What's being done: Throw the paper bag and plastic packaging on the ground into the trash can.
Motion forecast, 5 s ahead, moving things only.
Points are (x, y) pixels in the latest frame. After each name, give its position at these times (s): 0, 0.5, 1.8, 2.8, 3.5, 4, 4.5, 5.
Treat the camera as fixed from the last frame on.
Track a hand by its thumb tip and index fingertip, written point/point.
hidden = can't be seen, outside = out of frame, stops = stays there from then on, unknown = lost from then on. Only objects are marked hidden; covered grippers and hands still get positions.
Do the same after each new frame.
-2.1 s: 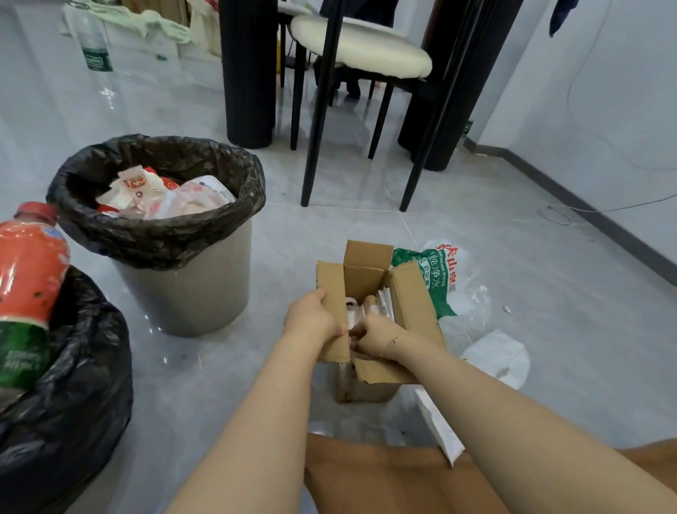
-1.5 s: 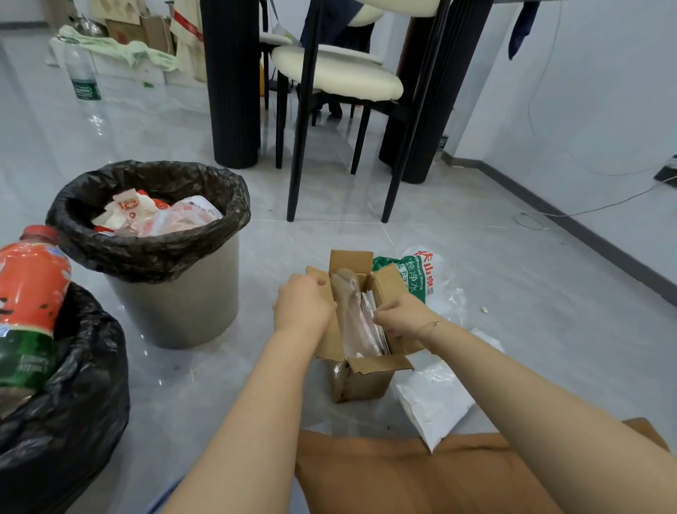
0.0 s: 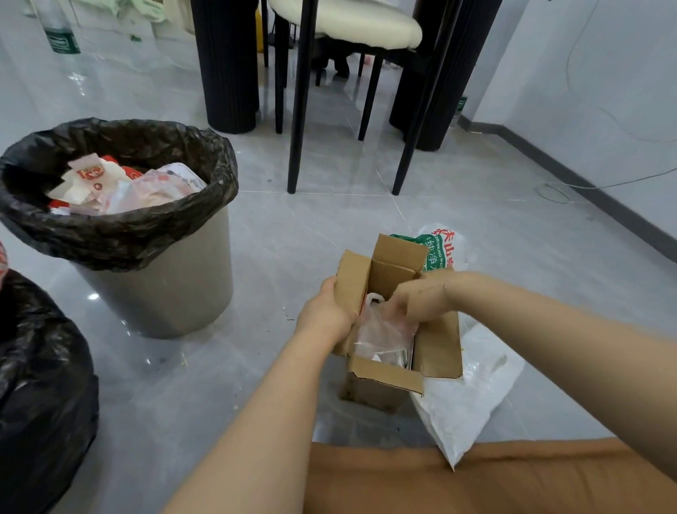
white plastic mailer bag: (469, 390) (469, 390) (504, 389) (568, 388) (540, 427) (565, 403) (579, 422) (524, 363)
clear plastic wrapper: (381, 331) (369, 324) (389, 251) stops
small open cardboard box: (391, 323) (392, 324) (352, 309) stops
left hand: (351, 308)/(334, 273) (356, 304)/(337, 270) (466, 416)/(460, 386) (505, 370)/(505, 357) (475, 314)/(481, 330) (516, 369)/(506, 328) (497, 349)/(504, 330) (467, 353)/(450, 287)
right hand: (403, 329)/(391, 330) (380, 353)/(380, 348) (499, 394)/(496, 398) (545, 384)/(536, 364) (572, 378)/(539, 375) (533, 389)/(529, 354) (544, 391)/(562, 384) (511, 381)/(502, 345)

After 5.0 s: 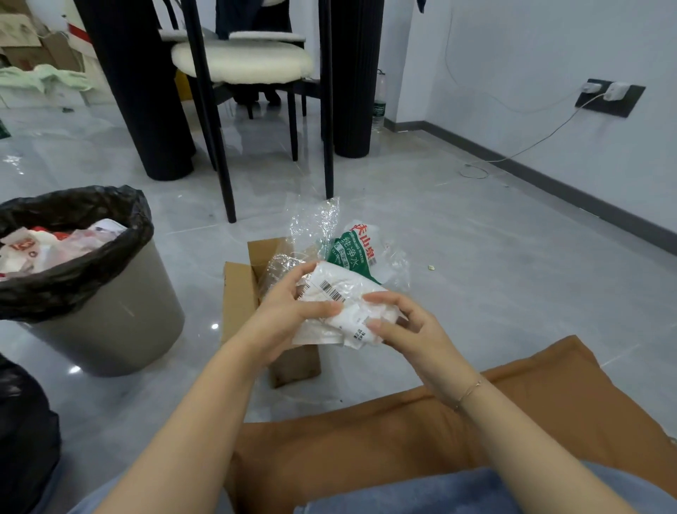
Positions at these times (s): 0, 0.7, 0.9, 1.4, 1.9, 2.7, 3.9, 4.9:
white plastic mailer bag: (341, 304) (96, 183) (58, 194) (78, 241) (88, 222) (103, 205) (128, 249) (138, 257)
gray trash can with black liner: (85, 278) (85, 278) (85, 278) (85, 278) (85, 278) (101, 285) (130, 294) (142, 305)
left hand: (341, 313)/(329, 268) (58, 255)/(41, 247) (64, 257)/(42, 248) (67, 247)/(40, 251) (68, 250)/(59, 245) (101, 215)/(117, 200) (138, 268)/(148, 257) (139, 283)/(148, 258)
right hand: (367, 324)/(364, 301) (129, 189)/(129, 174) (88, 189)/(87, 184) (111, 242)/(118, 251) (123, 198)/(113, 209) (128, 232)/(132, 225) (157, 210)/(154, 214) (130, 180)/(151, 179)

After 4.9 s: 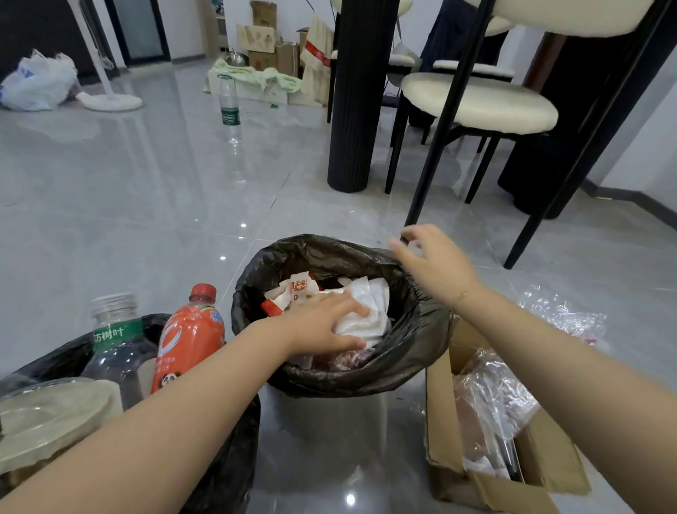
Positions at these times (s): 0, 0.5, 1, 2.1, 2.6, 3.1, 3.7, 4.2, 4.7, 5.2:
white plastic mailer bag: (363, 307) (368, 310) (368, 311) (339, 294) (302, 303) stops
clear plastic wrapper: (513, 382) (513, 382) (513, 382) (513, 382) (513, 382) (574, 390) (592, 371) outside outside outside
gray trash can with black liner: (336, 344) (340, 345) (339, 345) (312, 335) (312, 341) stops
left hand: (365, 342)/(370, 310) (368, 344)/(377, 311) (373, 344)/(374, 311) (324, 264)/(318, 220) (397, 331)/(421, 291) (545, 453)/(541, 409) (533, 392)/(546, 385) outside (662, 499)/(646, 475) outside
right hand: (393, 234)/(401, 231) (384, 261)/(390, 270) (394, 270)/(403, 244) (391, 281)/(381, 290) (499, 349)/(475, 333) outside/(638, 499) (627, 498)/(620, 470) outside outside outside

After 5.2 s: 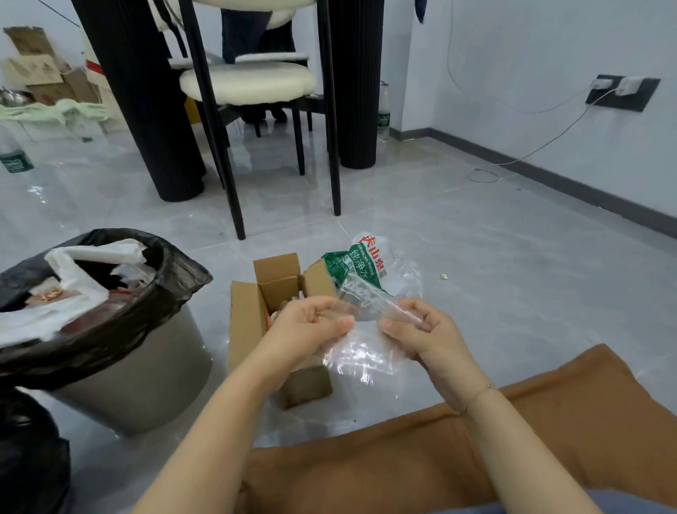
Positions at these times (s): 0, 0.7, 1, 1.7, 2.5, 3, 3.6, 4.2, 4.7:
clear plastic wrapper: (368, 329) (354, 331) (344, 322) (314, 276) (287, 293) (283, 312) (287, 310) (289, 305) (289, 305)
left hand: (356, 320)/(358, 312) (308, 286)/(333, 296) (333, 328)/(330, 303) (311, 337)/(322, 327) (284, 338)/(293, 323) (281, 342)/(287, 325) (286, 338)/(288, 322) (282, 331)/(282, 317) (339, 337)/(321, 288)
right hand: (378, 327)/(381, 307) (388, 334)/(374, 326) (363, 329)/(363, 305) (332, 280)/(327, 256) (312, 280)/(295, 271) (287, 289)/(287, 296) (289, 296)/(287, 293) (335, 275)/(322, 275) (367, 320)/(375, 292)

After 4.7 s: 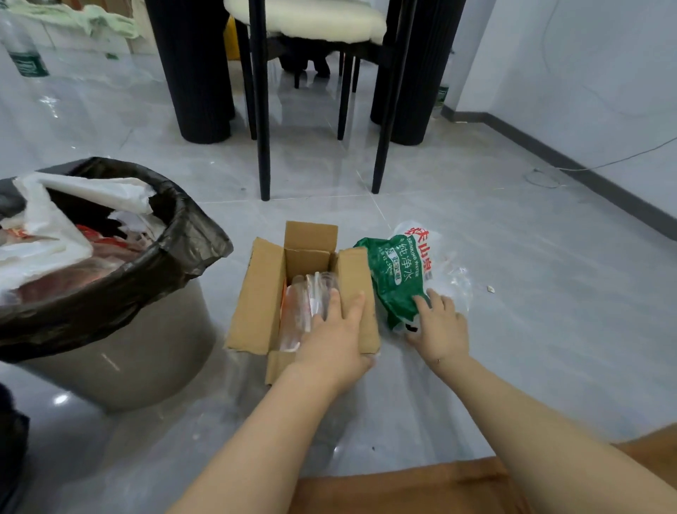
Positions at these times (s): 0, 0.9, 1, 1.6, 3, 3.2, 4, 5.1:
green and clear printed plastic packaging: (413, 276) (543, 309) (531, 306) (440, 310) (471, 307) (461, 311) (418, 310) (486, 342)
left hand: (377, 352)/(363, 286) (446, 332)/(368, 271) (465, 343)/(389, 289) (396, 340)/(369, 289) (436, 301)/(407, 276) (510, 386)/(392, 264) (393, 337)/(369, 274) (461, 378)/(474, 324)
right hand: (402, 328)/(417, 297) (667, 353)/(630, 336) (661, 360)/(606, 338) (620, 370)/(527, 332) (523, 362)/(553, 363) (511, 371)/(516, 365) (549, 408)/(539, 324) (535, 356)/(508, 339)

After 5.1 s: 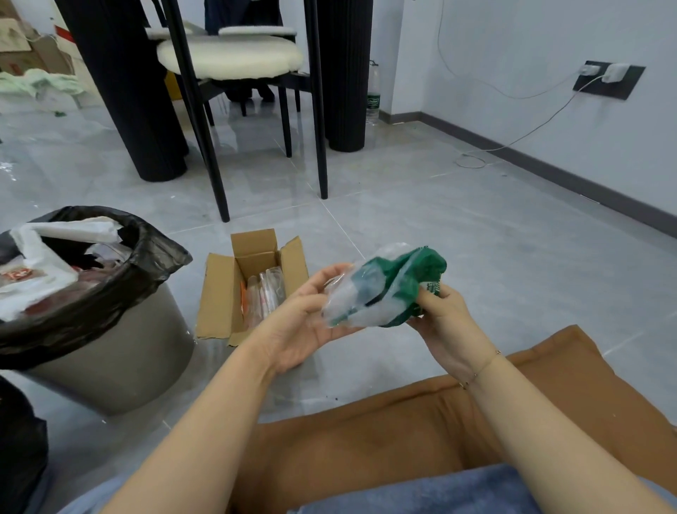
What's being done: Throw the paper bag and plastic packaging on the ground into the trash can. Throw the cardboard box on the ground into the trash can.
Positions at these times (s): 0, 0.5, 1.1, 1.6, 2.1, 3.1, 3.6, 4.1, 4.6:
green and clear printed plastic packaging: (385, 287) (276, 241) outside (11, 260) (41, 280) (100, 270) (153, 288) (125, 268) (4, 223)
gray trash can with black liner: (90, 309) (90, 309) (90, 309) (90, 309) (90, 309) (81, 305) (97, 295) (81, 293) (80, 300)
left hand: (350, 305)/(359, 270) (286, 262)/(283, 249) outside (58, 320)/(81, 267) (66, 333)/(84, 305) (162, 318)/(150, 267) (158, 340)/(176, 292) (170, 318)/(162, 269) (123, 248)/(122, 210)
right hand: (402, 283)/(391, 279) (320, 253)/(329, 248) (21, 205)/(53, 163) (98, 272)/(99, 245) (89, 276)/(87, 270) (162, 253)/(161, 220) (174, 266)/(174, 215) (162, 233)/(168, 219) (203, 229)/(191, 221)

